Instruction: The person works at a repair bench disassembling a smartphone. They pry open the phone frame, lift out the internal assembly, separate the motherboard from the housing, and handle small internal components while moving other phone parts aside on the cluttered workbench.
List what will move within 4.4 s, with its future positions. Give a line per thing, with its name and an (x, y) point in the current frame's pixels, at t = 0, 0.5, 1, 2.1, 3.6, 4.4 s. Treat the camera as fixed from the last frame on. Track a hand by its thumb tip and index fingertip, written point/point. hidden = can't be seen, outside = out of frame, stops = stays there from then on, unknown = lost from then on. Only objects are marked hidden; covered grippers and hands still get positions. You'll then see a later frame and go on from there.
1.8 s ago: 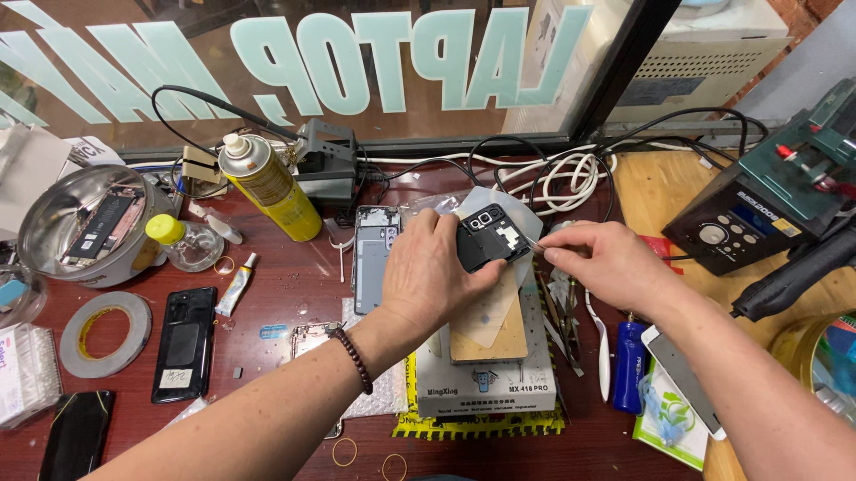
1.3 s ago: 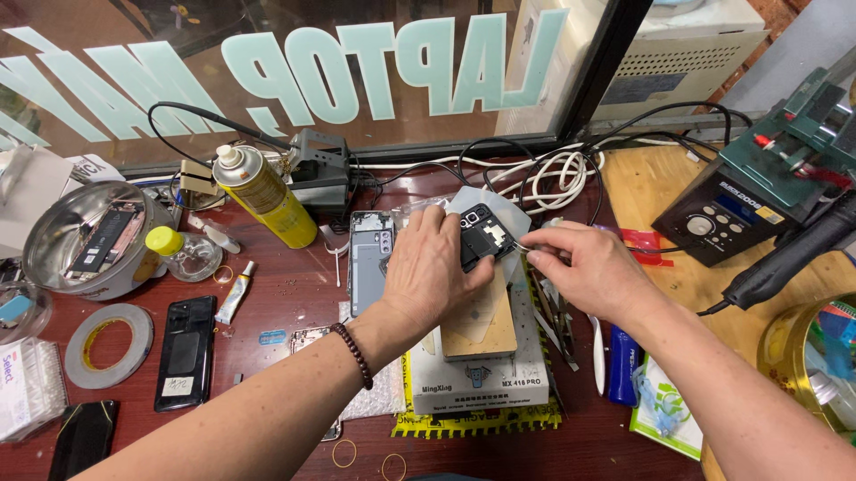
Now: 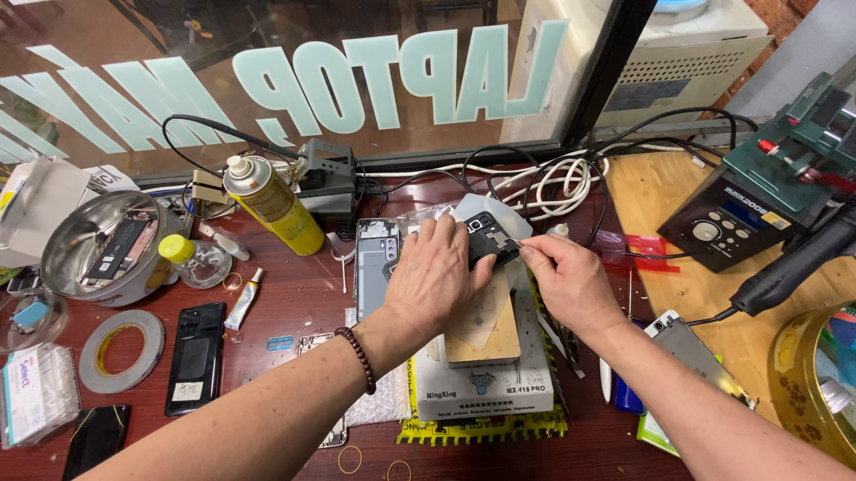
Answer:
opened black smartphone: (471, 249) (469, 252) (471, 253) (453, 258) stops
left hand: (492, 263)/(459, 240) (492, 270)/(461, 239) (488, 274)/(465, 218) (492, 262)/(487, 224) (494, 263)/(488, 216) (497, 270)/(485, 215)

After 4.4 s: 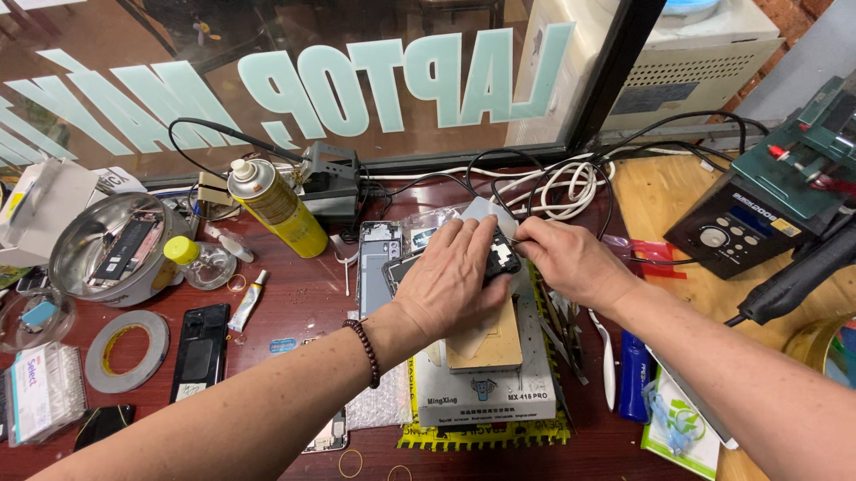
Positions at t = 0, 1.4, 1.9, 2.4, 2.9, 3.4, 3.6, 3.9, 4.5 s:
black inner cover with flap: (500, 255) (497, 243) (483, 211) (474, 209) (436, 224) (397, 194) (387, 192) (357, 213) (345, 251)
metal tweezers: (515, 244) (519, 245) (525, 255) (529, 255) (528, 255) (528, 251) (539, 250) (571, 207) (502, 181)
left hand: (500, 278)/(488, 221) (504, 258)/(485, 212) (484, 195)/(476, 193) (470, 208)/(470, 203) (450, 198)/(457, 203) (410, 160)/(436, 174) (401, 150)/(434, 167) (403, 159)/(444, 173) (426, 204)/(448, 208)
right hand: (520, 246)/(522, 237) (519, 255)/(514, 245) (516, 258)/(521, 249) (516, 259)/(522, 249) (517, 258)/(522, 249) (520, 256)/(525, 248) (530, 251)/(533, 247) (538, 204)/(539, 207) (477, 169)/(479, 184)

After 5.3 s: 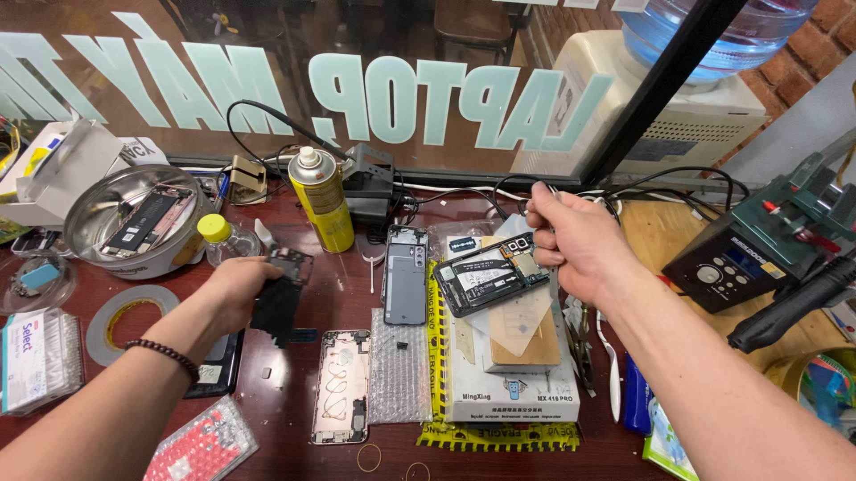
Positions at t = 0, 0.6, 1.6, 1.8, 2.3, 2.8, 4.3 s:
opened black smartphone: (491, 274) (491, 274) (491, 274) (501, 274) (514, 273) (523, 281) (520, 281)
black inner cover with flap: (280, 291) (259, 337) (434, 292) stops
metal tweezers: (552, 220) (545, 265) (601, 264) (573, 272) (579, 283) (561, 258) (536, 242)
left hand: (285, 269)/(293, 269) (254, 316)/(258, 314) (412, 236)/(411, 228) (470, 260)/(462, 252) (475, 265)/(465, 256) (497, 293)/(471, 275) (509, 293)/(483, 288)
right hand: (540, 185)/(539, 212) (528, 190)/(530, 218) (579, 259)/(576, 260) (555, 274)/(551, 273) (556, 265)/(554, 259) (536, 266)/(539, 250) (521, 246)/(514, 235)

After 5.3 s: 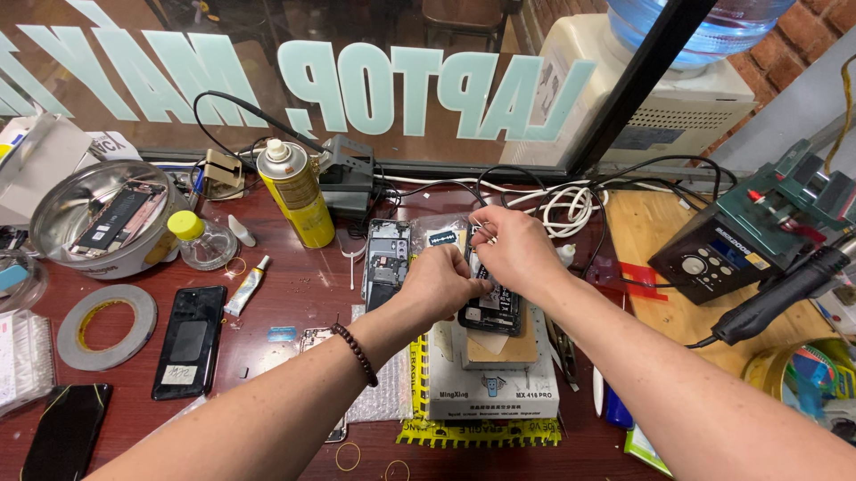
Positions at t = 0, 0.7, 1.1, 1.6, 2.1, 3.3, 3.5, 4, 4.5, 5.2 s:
metal tweezers: (484, 232) (545, 216) (537, 246) (538, 232) (535, 251) (532, 232) (519, 231) (517, 229) (515, 229) (510, 211)
left hand: (492, 288)/(463, 284) (486, 287)/(463, 277) (502, 288)/(464, 236) (501, 292)/(464, 230) (500, 295)/(464, 227) (504, 304)/(462, 236) stops
right hand: (486, 245)/(475, 219) (529, 220)/(526, 220) (535, 260)/(528, 245) (538, 244)/(534, 229) (540, 258)/(534, 244) (537, 239)/(530, 227) (527, 235)/(517, 225) (524, 230)/(513, 224) (519, 235)/(513, 230) (502, 229)/(504, 224)

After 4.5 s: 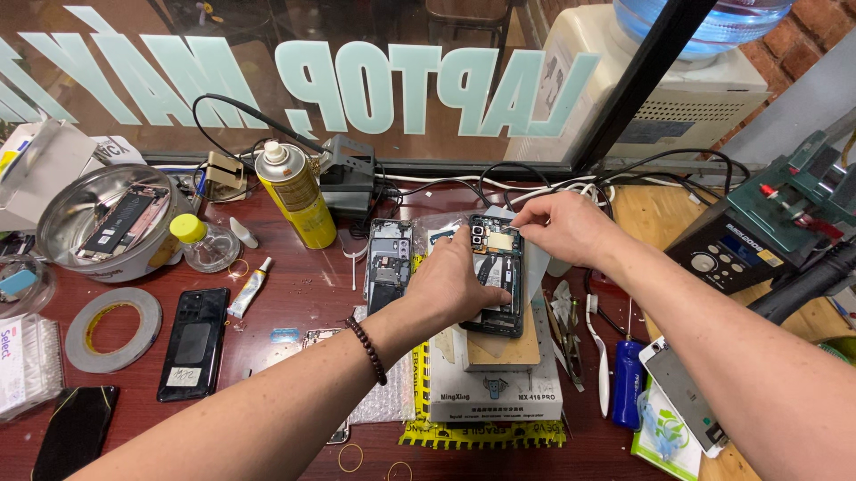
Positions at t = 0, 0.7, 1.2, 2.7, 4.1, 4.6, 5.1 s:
opened black smartphone: (494, 274) (495, 273) (494, 274) (508, 263) (505, 236) (500, 238) (501, 249)
metal tweezers: (519, 226) (513, 207) (549, 224) (580, 237) (580, 256) (568, 242) (570, 250)
left hand: (507, 305)/(464, 238) (507, 303)/(463, 233) (495, 273)/(461, 241) (489, 266)/(498, 259) (495, 212)/(502, 211) (489, 227)/(503, 236) (491, 233)/(508, 247)
right hand: (523, 232)/(517, 227) (505, 226)/(507, 221) (550, 237)/(544, 228) (556, 255)/(561, 243) (562, 221)/(566, 213) (543, 209)/(538, 195) (550, 212)/(549, 208)

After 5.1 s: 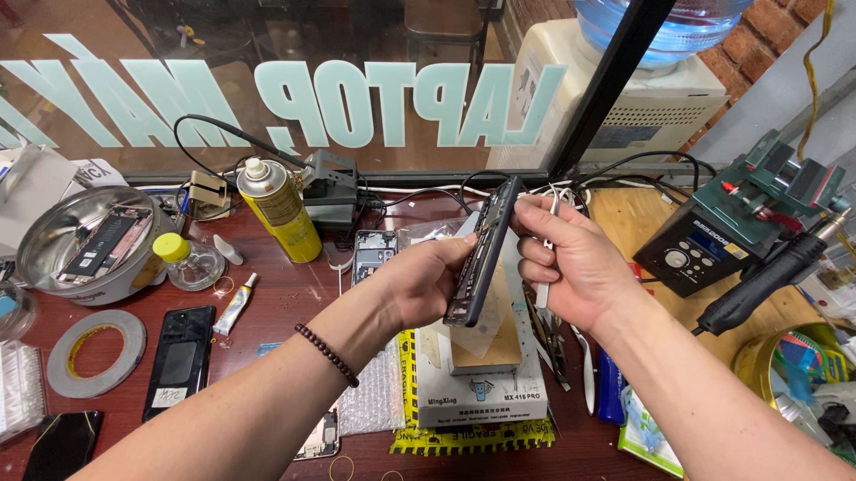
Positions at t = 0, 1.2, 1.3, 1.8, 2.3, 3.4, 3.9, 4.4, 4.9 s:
opened black smartphone: (483, 250) (461, 287) (461, 288) (462, 287) (460, 288) (460, 288) (458, 288) (466, 265) (471, 271)
metal tweezers: (548, 246) (520, 254) (518, 253) (515, 248) (519, 249) (504, 271) (500, 263) (530, 247) (512, 271)
left hand: (472, 235)/(489, 247) (462, 281)/(438, 251) (463, 282)/(439, 253) (463, 282)/(438, 253) (459, 281)/(438, 254) (483, 303)/(434, 262) (467, 288)/(438, 249) (451, 257)/(444, 253) (455, 272)/(434, 260)
right hand: (527, 210)/(526, 207) (520, 258)/(509, 245) (523, 258)/(511, 246) (524, 254)/(511, 247) (524, 259)/(514, 250) (510, 274)/(505, 270) (508, 268)/(505, 261) (509, 252)/(508, 242) (502, 280)/(496, 274)

